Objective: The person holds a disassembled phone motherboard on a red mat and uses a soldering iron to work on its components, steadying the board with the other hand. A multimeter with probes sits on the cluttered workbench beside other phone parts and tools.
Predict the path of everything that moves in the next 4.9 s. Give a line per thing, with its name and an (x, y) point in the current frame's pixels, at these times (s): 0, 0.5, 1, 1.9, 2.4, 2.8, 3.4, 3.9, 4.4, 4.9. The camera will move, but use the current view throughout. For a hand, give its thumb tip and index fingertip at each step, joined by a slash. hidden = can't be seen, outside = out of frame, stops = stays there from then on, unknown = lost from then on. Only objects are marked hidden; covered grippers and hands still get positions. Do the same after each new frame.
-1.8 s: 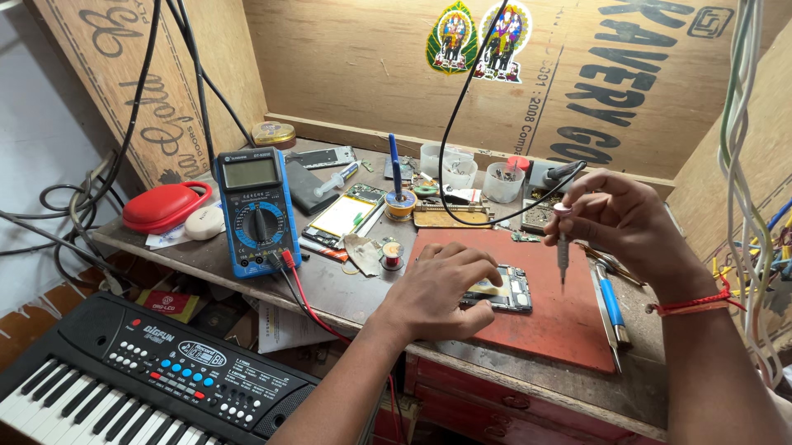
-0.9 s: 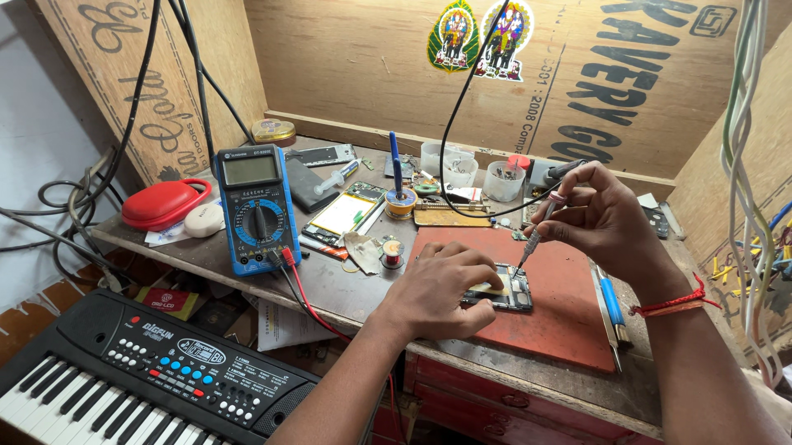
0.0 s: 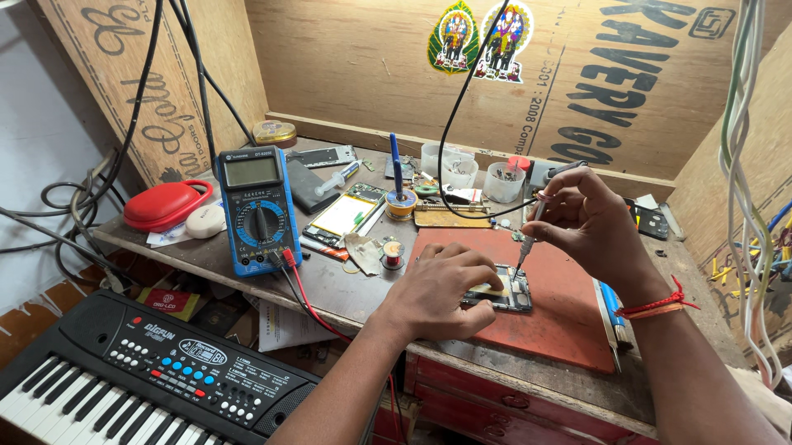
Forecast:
silver precision screwdriver with pink cap: (530, 235) (527, 236) (525, 236) (528, 238) (526, 238) (563, 230) (593, 239) (579, 247) (590, 239) (580, 247)
right hand: (529, 227)/(548, 196) (531, 231)/(543, 201) (520, 241)/(532, 198) (525, 232)/(549, 206) (524, 238)/(542, 208) (559, 214)/(570, 178) (579, 253)/(579, 248) (564, 260)/(568, 259) (578, 252)/(576, 249) (569, 259)/(573, 259)

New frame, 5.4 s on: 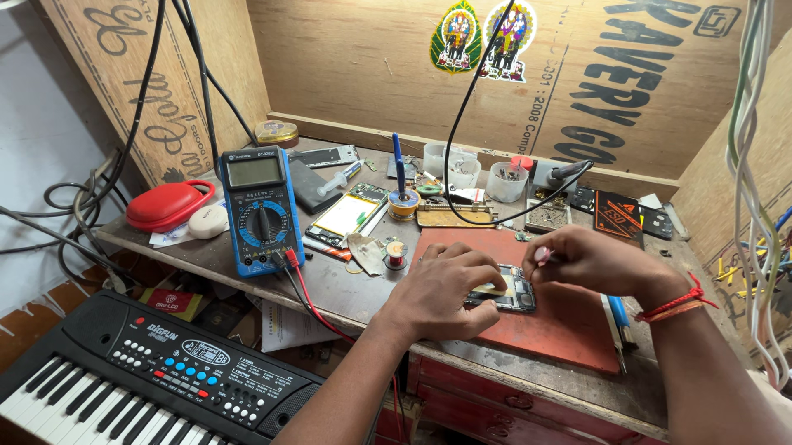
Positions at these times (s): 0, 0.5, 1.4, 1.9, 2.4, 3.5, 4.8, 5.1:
silver precision screwdriver with pink cap: (548, 256) (538, 277) (543, 280) (542, 277) (539, 281) (540, 269) (540, 271) (543, 263)
right hand: (539, 278)/(540, 281) (529, 307)/(530, 305) (531, 297)/(531, 301) (533, 300)/(531, 295) (529, 303)/(543, 299) (532, 293)/(531, 294) (546, 295)/(547, 290) (532, 276)/(530, 280)

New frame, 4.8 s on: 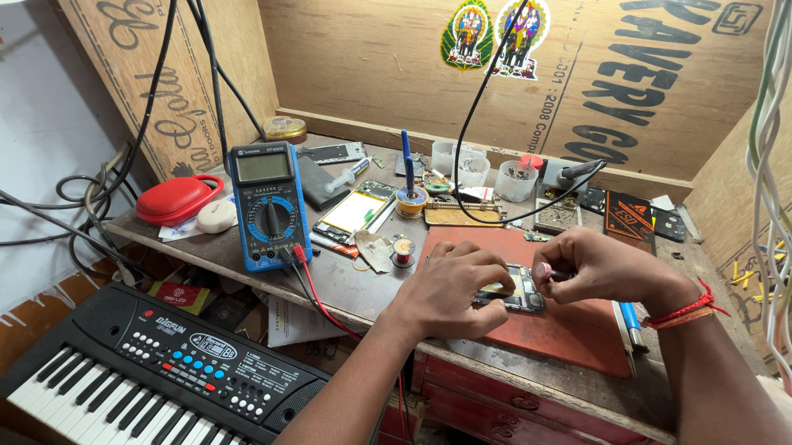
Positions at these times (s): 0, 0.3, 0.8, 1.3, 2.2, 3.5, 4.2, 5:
silver precision screwdriver with pink cap: (548, 272) (551, 263) (552, 268) (552, 271) (583, 317) (557, 303) (560, 308) (571, 306)
right hand: (554, 296)/(555, 291) (540, 276)/(538, 280) (540, 291)/(545, 274) (543, 290)/(547, 286) (567, 334)/(578, 327) (544, 313)/(542, 300) (549, 317)/(536, 301) (555, 309)/(544, 300)

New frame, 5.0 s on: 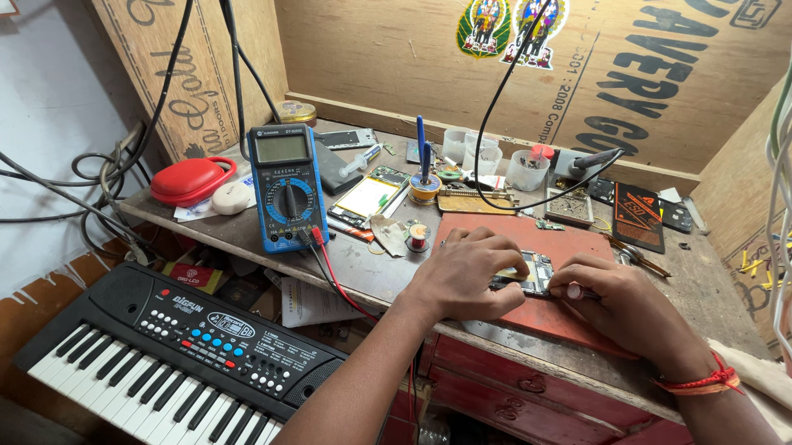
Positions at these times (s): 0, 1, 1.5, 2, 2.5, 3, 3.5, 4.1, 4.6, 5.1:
silver precision screwdriver with pink cap: (579, 293) (577, 301) (588, 300) (575, 304) (577, 297) (580, 292) (578, 298) (576, 299) (576, 299) (593, 280)
right hand: (563, 295)/(553, 287) (563, 303)/(553, 283) (566, 290)/(565, 281) (561, 300)/(549, 285) (562, 300)/(552, 285) (565, 292)/(553, 283) (558, 300)/(549, 282) (552, 301)/(551, 282) (559, 302)/(552, 289) (579, 286)/(562, 269)

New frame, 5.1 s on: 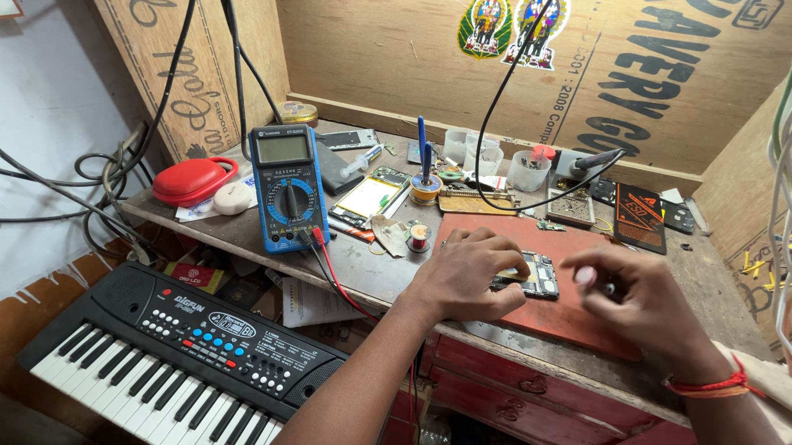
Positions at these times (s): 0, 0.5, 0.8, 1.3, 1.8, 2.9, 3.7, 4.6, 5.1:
silver precision screwdriver with pink cap: (594, 281) (561, 305) (558, 319) (582, 289) (591, 256) (580, 260) (581, 260) (618, 240) (579, 260)
left hand: (515, 295)/(519, 278) (521, 297)/(518, 276) (515, 298)/(518, 277) (513, 299)/(517, 278) (509, 310)/(537, 290) (510, 309)/(537, 294) (509, 308)/(537, 294) (509, 310)/(534, 284) (507, 315)/(541, 294)
right hand: (581, 286)/(564, 270) (587, 264)/(575, 248) (551, 307)/(560, 298) (575, 283)/(572, 276) (584, 268)/(608, 223) (573, 270)/(613, 230) (575, 270)/(614, 229) (605, 248)/(620, 210) (573, 270)/(568, 253)

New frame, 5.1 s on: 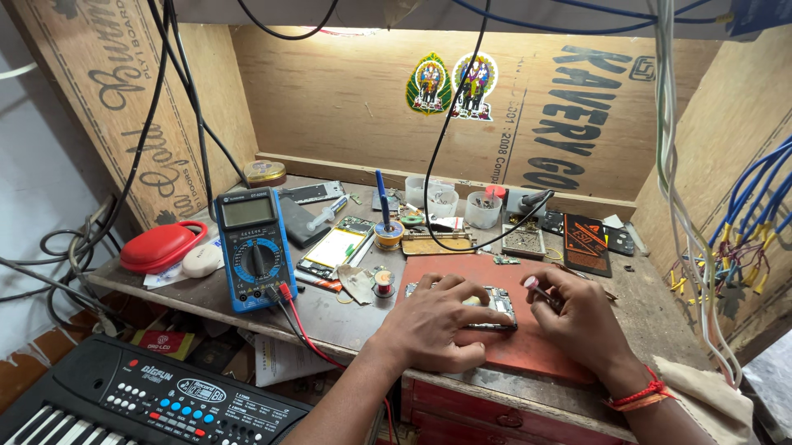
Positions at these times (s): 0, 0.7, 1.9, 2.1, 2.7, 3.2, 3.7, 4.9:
silver precision screwdriver with pink cap: (538, 289) (525, 308) (522, 307) (520, 310) (522, 308) (521, 310) (524, 315) (552, 275)
left hand: (476, 350)/(506, 326) (479, 351)/(504, 323) (469, 349)/(504, 321) (470, 350)/(502, 321) (468, 339)/(486, 312) (469, 339)/(485, 310) (472, 340)/(487, 312) (469, 342)/(496, 321)
right hand: (534, 299)/(528, 283) (519, 315)/(516, 307) (523, 313)/(514, 306) (519, 318)/(511, 311) (521, 317)/(516, 308) (517, 323)/(516, 314) (515, 326)/(516, 323) (540, 282)/(575, 239)

